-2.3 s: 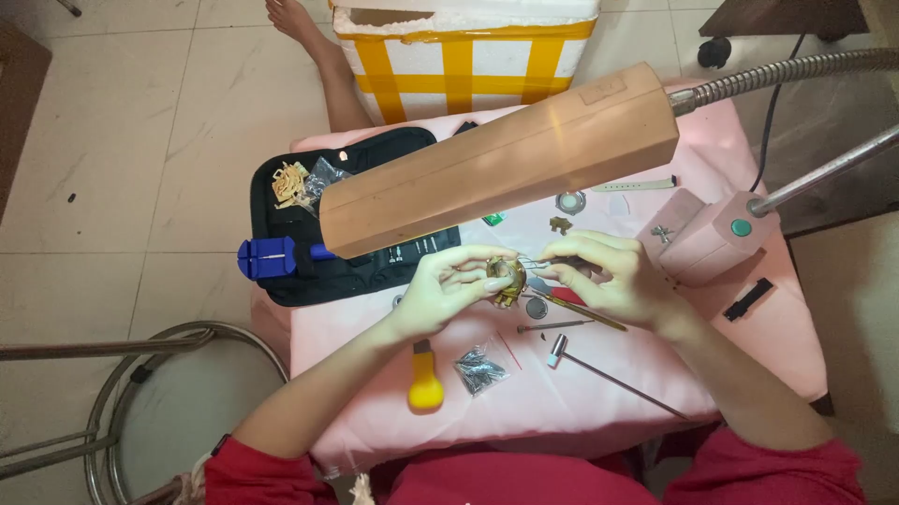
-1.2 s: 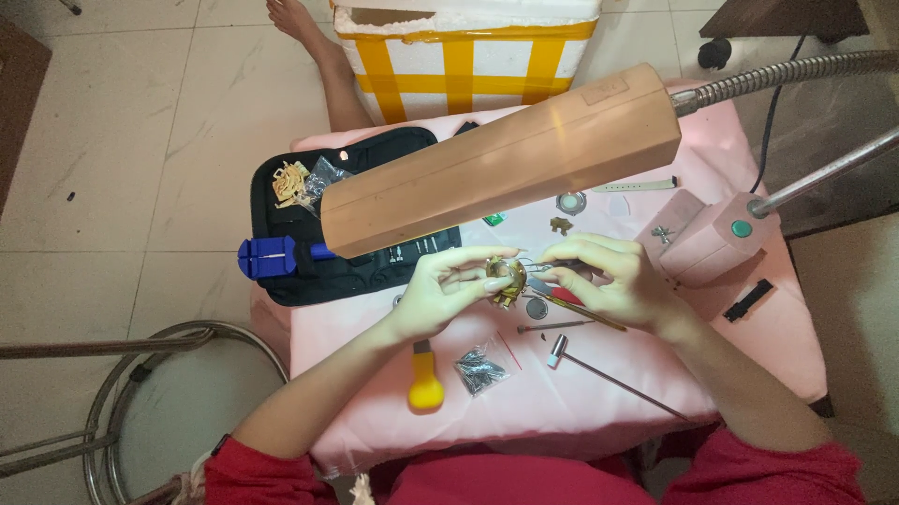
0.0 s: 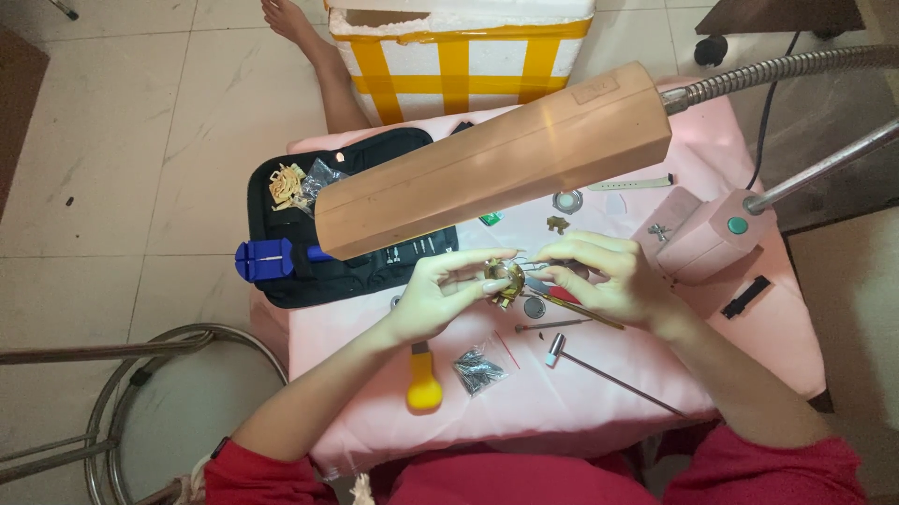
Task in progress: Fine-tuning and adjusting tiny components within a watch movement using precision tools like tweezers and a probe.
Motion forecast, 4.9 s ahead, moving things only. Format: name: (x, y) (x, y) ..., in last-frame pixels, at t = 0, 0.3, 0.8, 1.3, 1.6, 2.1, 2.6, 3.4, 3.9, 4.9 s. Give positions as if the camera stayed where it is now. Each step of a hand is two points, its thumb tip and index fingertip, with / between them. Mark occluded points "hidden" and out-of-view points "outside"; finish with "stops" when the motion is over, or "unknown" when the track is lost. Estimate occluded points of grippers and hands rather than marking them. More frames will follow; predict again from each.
left hand: (503, 286)/(512, 250) (504, 284)/(510, 249) (504, 286)/(513, 251) (501, 282)/(508, 248) (497, 278)/(508, 244) (501, 282)/(508, 248) (502, 286)/(512, 253) (500, 286)/(510, 251) (489, 270)/(499, 251) (486, 265)/(491, 242)

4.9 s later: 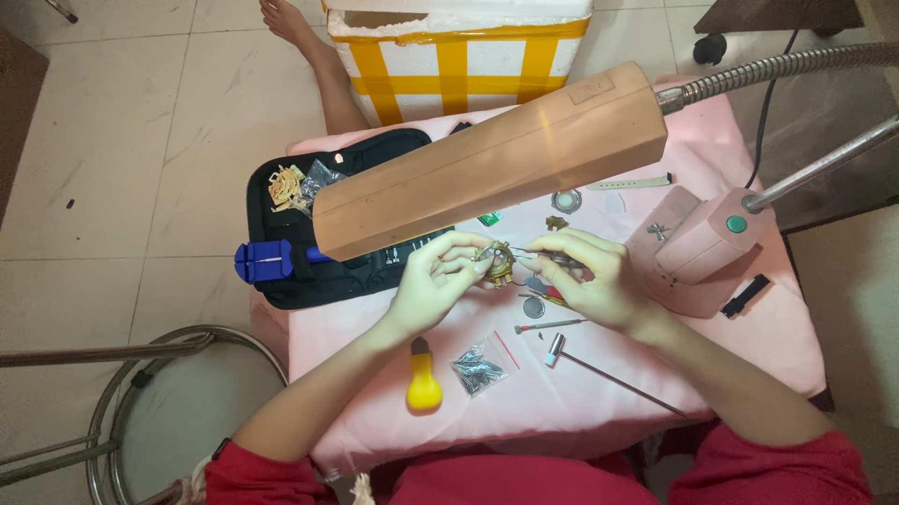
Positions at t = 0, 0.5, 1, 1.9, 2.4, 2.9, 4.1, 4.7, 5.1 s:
metal tweezers: (545, 258) (523, 259) (517, 259) stops
left hand: (485, 264)/(490, 241) (485, 271)/(493, 243) (489, 273)/(493, 240) (492, 274)/(494, 238) (489, 271)/(491, 239) (476, 247)/(491, 240) (491, 261)/(497, 245) (493, 264)/(493, 245) (487, 253)/(495, 242)

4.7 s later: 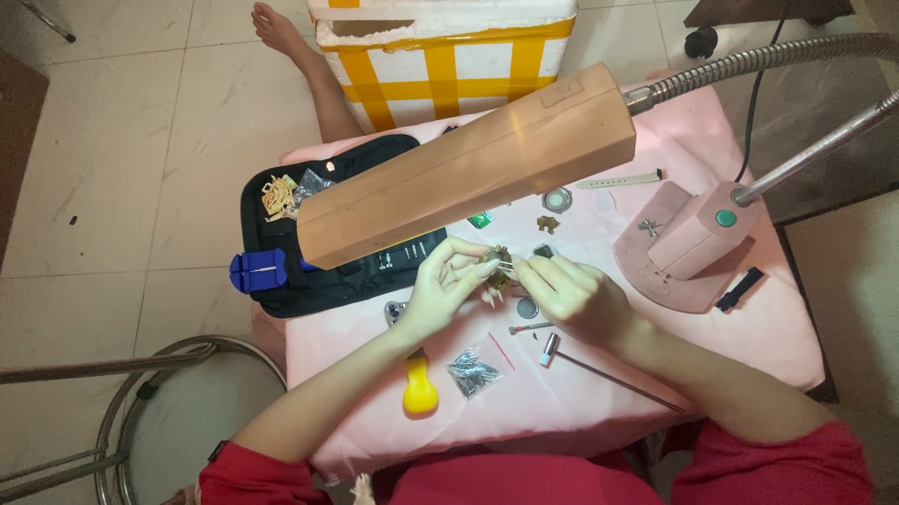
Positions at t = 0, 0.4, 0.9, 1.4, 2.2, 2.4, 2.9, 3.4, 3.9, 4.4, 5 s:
metal tweezers: (511, 269) (511, 267) (511, 266) (519, 271) (514, 271) (514, 272) (513, 275) (514, 269) (545, 262) (542, 266) (525, 249)
right hand: (521, 271)/(520, 259) (527, 266)/(519, 260) (524, 267)/(521, 264) (527, 265)/(521, 264) (521, 269)/(518, 264) (525, 269)/(519, 265) (540, 273)/(529, 282) (530, 272)/(529, 278) (518, 275)/(518, 247) (523, 269)/(516, 257) (533, 250)/(514, 238)

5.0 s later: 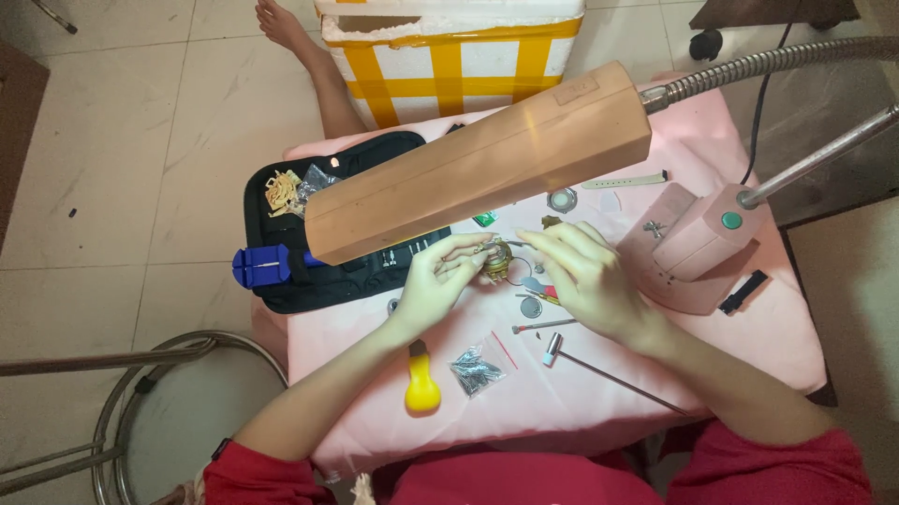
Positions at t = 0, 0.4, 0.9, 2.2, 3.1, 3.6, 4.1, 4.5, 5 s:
metal tweezers: (528, 247) (522, 263) (520, 264) (520, 267) (546, 264) (539, 264) (542, 259) stops
left hand: (483, 258)/(493, 234) (481, 256)/(492, 235) (485, 263)/(495, 240) (487, 261)/(498, 241) (488, 271)/(497, 244) (492, 273)/(501, 247) (487, 268)/(497, 243) (484, 274)/(494, 241) (500, 287)/(494, 234)
right hand: (536, 248)/(517, 236) (546, 263)/(522, 261) (548, 259)/(523, 258) (532, 259)/(531, 262) (525, 265)/(523, 237) (526, 273)/(515, 255) (523, 264)/(514, 251) (526, 257)/(518, 246) (524, 265)/(522, 259)

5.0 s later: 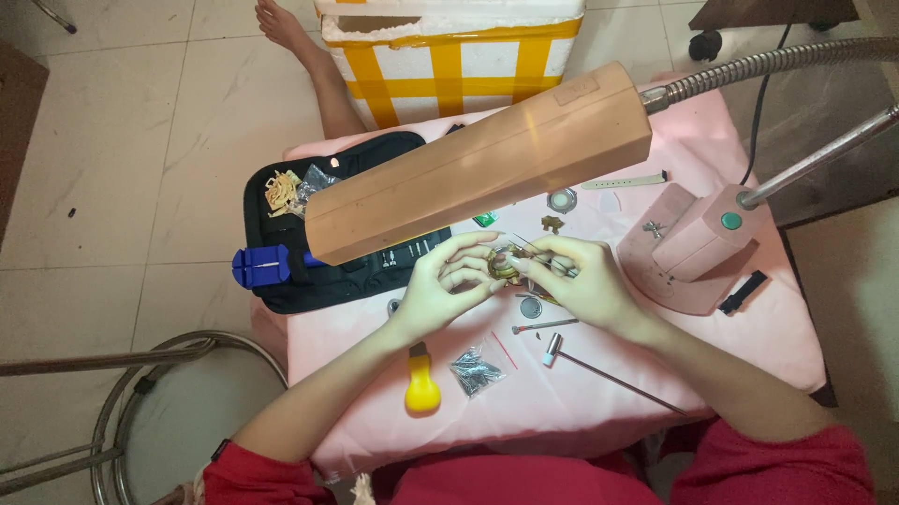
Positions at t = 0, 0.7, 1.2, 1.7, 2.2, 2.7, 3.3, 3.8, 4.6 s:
gold watch case: (504, 264) (499, 274) (497, 295) (504, 319) (492, 254) (485, 262) (487, 260) (486, 259) (493, 254)
metal tweezers: (542, 254) (545, 285) (531, 334) (537, 363) (570, 244) (561, 230) (557, 227) (551, 231) hidden
left hand: (500, 287)/(495, 234) (487, 271)/(492, 267) (485, 287)/(475, 286) (487, 322)/(492, 315) (491, 267)/(482, 227) (480, 258)/(476, 229) (478, 254)/(480, 229) (477, 255)/(481, 231) (486, 271)/(490, 230)
right hand: (524, 265)/(522, 258) (523, 277)/(517, 266) (538, 303)/(516, 295) (536, 354)/(518, 322) (533, 250)/(537, 228) (553, 237)/(555, 227) (556, 240)/(557, 223) (556, 231)/(558, 214) (554, 245)/(538, 227)

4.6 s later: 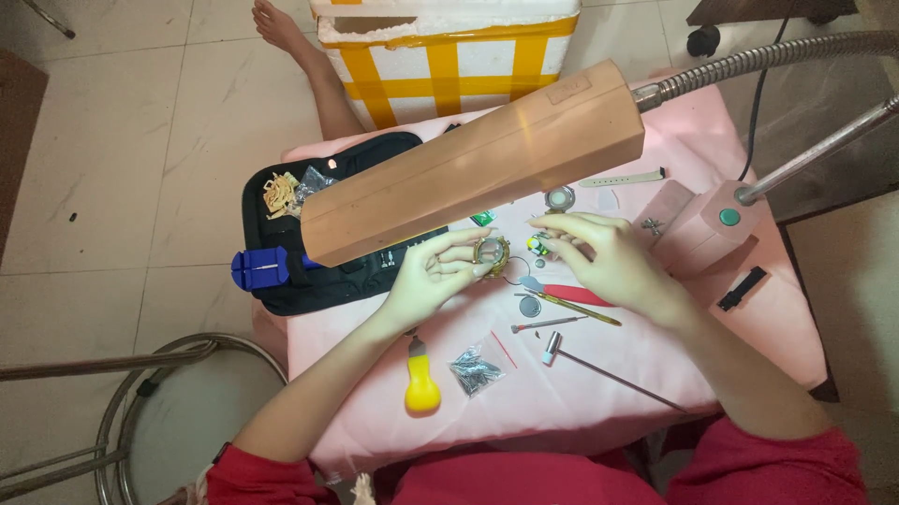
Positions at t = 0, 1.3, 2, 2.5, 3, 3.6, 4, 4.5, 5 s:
digital watch module with green circuit board: (539, 245) (503, 262) (506, 277) (516, 272) (518, 256) (515, 262) (504, 265) stops
right hand: (551, 244)/(535, 226) (520, 268)/(513, 259) (512, 282)/(511, 268) (525, 271)/(522, 254) (529, 254)/(522, 237) (523, 260)/(525, 256) (517, 284)/(507, 276) (516, 281)/(513, 276) (515, 270)/(520, 248)

